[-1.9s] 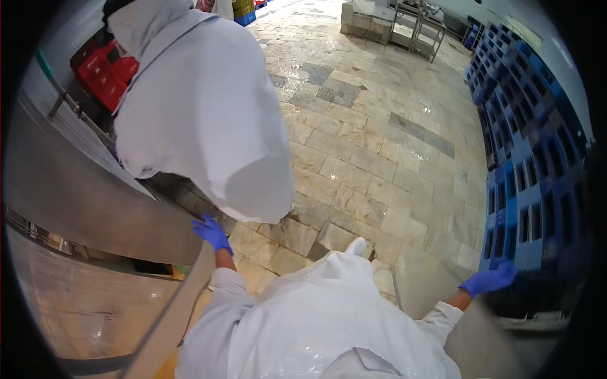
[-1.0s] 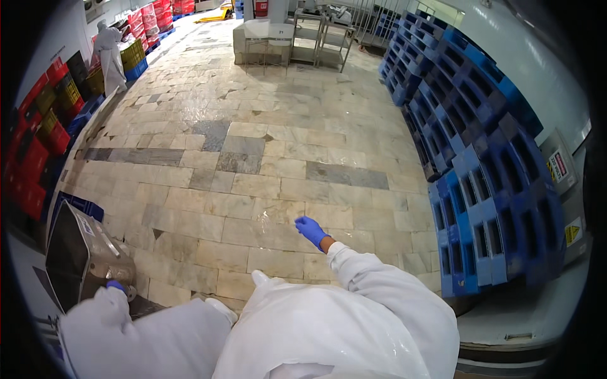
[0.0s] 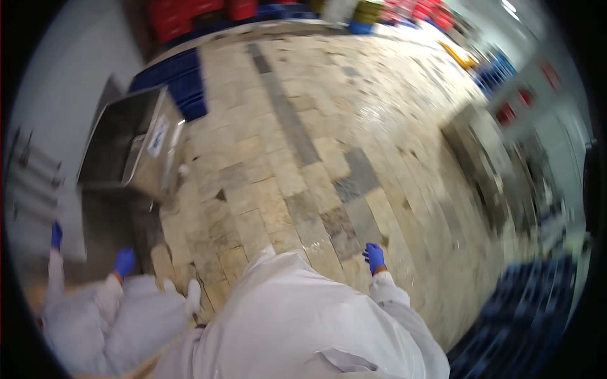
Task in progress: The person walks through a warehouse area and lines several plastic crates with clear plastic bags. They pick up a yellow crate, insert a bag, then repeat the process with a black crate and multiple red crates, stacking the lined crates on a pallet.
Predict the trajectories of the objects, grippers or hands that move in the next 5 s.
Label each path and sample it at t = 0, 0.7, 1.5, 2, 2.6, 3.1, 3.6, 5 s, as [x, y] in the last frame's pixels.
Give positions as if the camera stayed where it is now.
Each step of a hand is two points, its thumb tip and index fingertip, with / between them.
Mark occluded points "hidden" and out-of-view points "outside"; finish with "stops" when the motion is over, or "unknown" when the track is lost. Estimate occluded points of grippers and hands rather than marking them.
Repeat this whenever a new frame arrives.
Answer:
left hand: [133, 258]/[134, 253] [214, 156]/[210, 163] [213, 133]/[212, 143] [202, 67]/[199, 72] [210, 55]/[209, 58] [210, 40]/[209, 42] [222, 20]/[222, 23] outside
right hand: [367, 243]/[365, 242] [337, 156]/[336, 158] [294, 73]/[294, 76] [279, 53]/[279, 56] [282, 36]/[282, 38] [274, 24]/[274, 25] [274, 22]/[276, 24] outside

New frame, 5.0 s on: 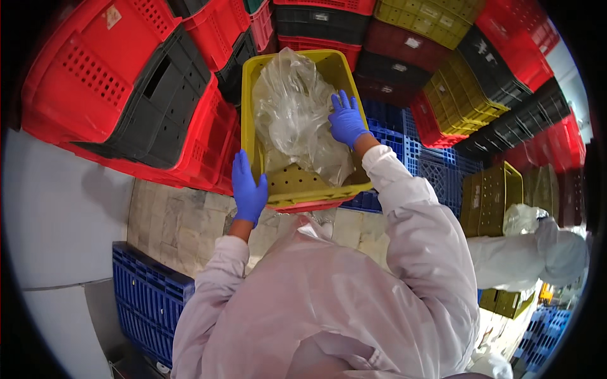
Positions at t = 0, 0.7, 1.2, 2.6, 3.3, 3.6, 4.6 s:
clear plastic bag: [299, 116] [315, 77] [328, 79] [304, 80] [315, 93] [303, 91] [299, 99]
left hand: [264, 174]/[243, 151] [284, 79]/[288, 59] [265, 29]/[269, 27] [212, 72]/[207, 50] [247, 75]/[255, 67] [234, 65]/[233, 58] [264, 101]/[267, 82]
right hand: [335, 124]/[334, 117] [353, 12]/[346, 9] [439, 25]/[433, 20] [404, 43]/[393, 39] [391, 64]/[389, 56] [359, 57]/[359, 46] [347, 125]/[346, 115]

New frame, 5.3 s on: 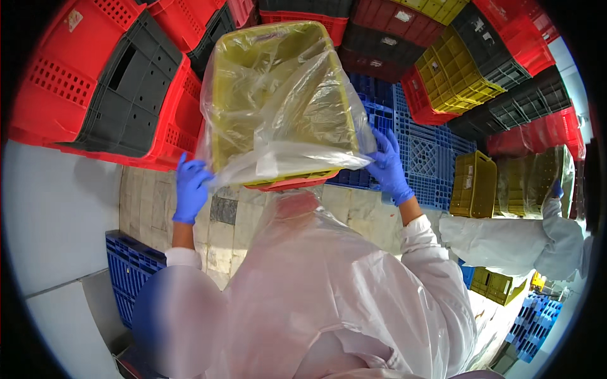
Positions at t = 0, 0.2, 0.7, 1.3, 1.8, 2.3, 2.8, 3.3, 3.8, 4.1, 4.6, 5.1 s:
yellow plastic crate: [283, 106] [283, 106] [283, 106] [283, 106] [271, 103] [292, 112] [383, 158] [384, 200] [370, 191] [366, 155] [364, 149] [364, 149]
clear plastic bag: [285, 114] [278, 116] [281, 115] [281, 118] [279, 108] [296, 111] [383, 158] [384, 202] [366, 197] [365, 161] [363, 150] [363, 150]
left hand: [204, 181]/[211, 176] [209, 215]/[215, 206] [283, 155]/[292, 117] [264, 127]/[273, 115] [220, 157]/[206, 143] [242, 174]/[238, 154] [328, 188]/[329, 169] [346, 203]/[347, 191] [257, 208]/[256, 205] [230, 253]/[231, 250] [276, 217]/[276, 209] [328, 213]/[326, 208]
right hand: [366, 165]/[364, 156] [359, 185]/[356, 178] [361, 188]/[361, 184] [382, 166]/[387, 158] [332, 140]/[333, 128] [359, 157]/[358, 133] [416, 229]/[419, 210] [415, 252]/[416, 240] [407, 213]/[406, 207] [395, 187]/[401, 180] [363, 254]/[366, 251] [339, 308]/[337, 308]

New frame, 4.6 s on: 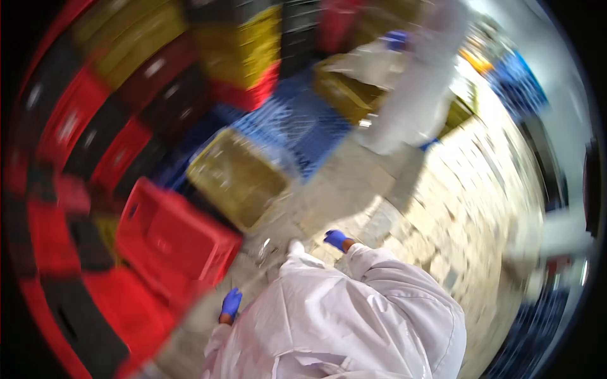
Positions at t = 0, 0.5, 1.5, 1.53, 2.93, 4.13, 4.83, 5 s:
clear plastic bag: hidden [461, 80] [461, 80] [461, 80] [461, 80] [477, 76] [501, 90] [499, 98]
left hand: [242, 294]/[238, 289] [265, 252]/[261, 249] [353, 201]/[348, 198] [352, 197]/[347, 194] [450, 88]/[444, 85] [476, 74]/[474, 74] [497, 86]/[501, 82] [494, 91]/[500, 86]
right hand: [324, 241]/[326, 235] [366, 286]/[365, 286] [431, 250]/[429, 249] [434, 245]/[432, 244] [474, 177]/[471, 178] [483, 159]/[481, 161] [505, 120]/[503, 117] [508, 121]/[506, 116]

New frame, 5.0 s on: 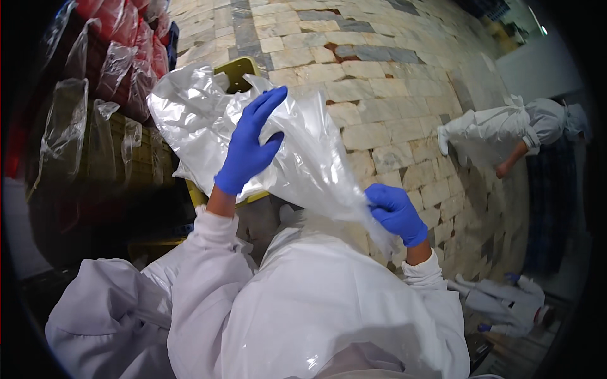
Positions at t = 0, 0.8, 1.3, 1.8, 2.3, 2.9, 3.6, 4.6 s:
clear plastic bag: [308, 156] [250, 141] [294, 191] [303, 188] [315, 194] [326, 207] [319, 204] [334, 209]
left hand: [279, 136]/[285, 96] [160, 155]/[150, 148] [211, 200]/[186, 184] [355, 197]/[342, 202] [354, 209]/[345, 210] [286, 192]/[290, 193] [223, 168]/[230, 162] [320, 212]/[315, 200]
right hand: [374, 209]/[363, 198] [353, 202]/[343, 183] [378, 213]/[372, 205] [373, 224]/[370, 205] [373, 211]/[369, 206] [387, 210]/[382, 206] [445, 221]/[440, 220] [359, 217]/[358, 212]

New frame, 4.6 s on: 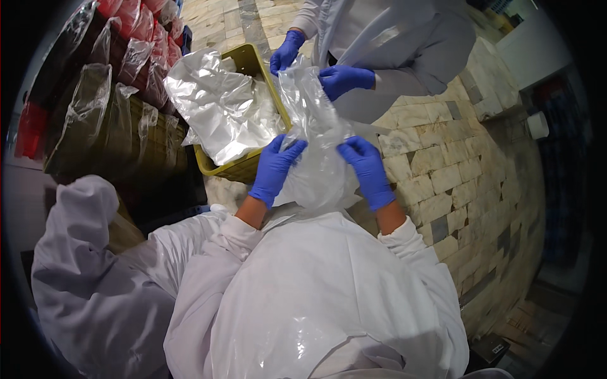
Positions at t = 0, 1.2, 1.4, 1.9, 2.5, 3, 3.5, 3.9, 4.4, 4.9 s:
clear plastic bag: [318, 147] [344, 156] [347, 157] [431, 227] [437, 267] outside outside outside outside outside
left hand: [301, 143]/[298, 136] [354, 172]/[353, 170] [361, 183]/[360, 181] [356, 167]/[347, 165] [402, 114]/[405, 118] [486, 236]/[493, 238] outside outside outside outside
right hand: [340, 148]/[340, 146] [372, 171]/[372, 170] [382, 181]/[381, 179] [494, 276]/[496, 261] [438, 360]/[438, 357] outside outside outside outside outside

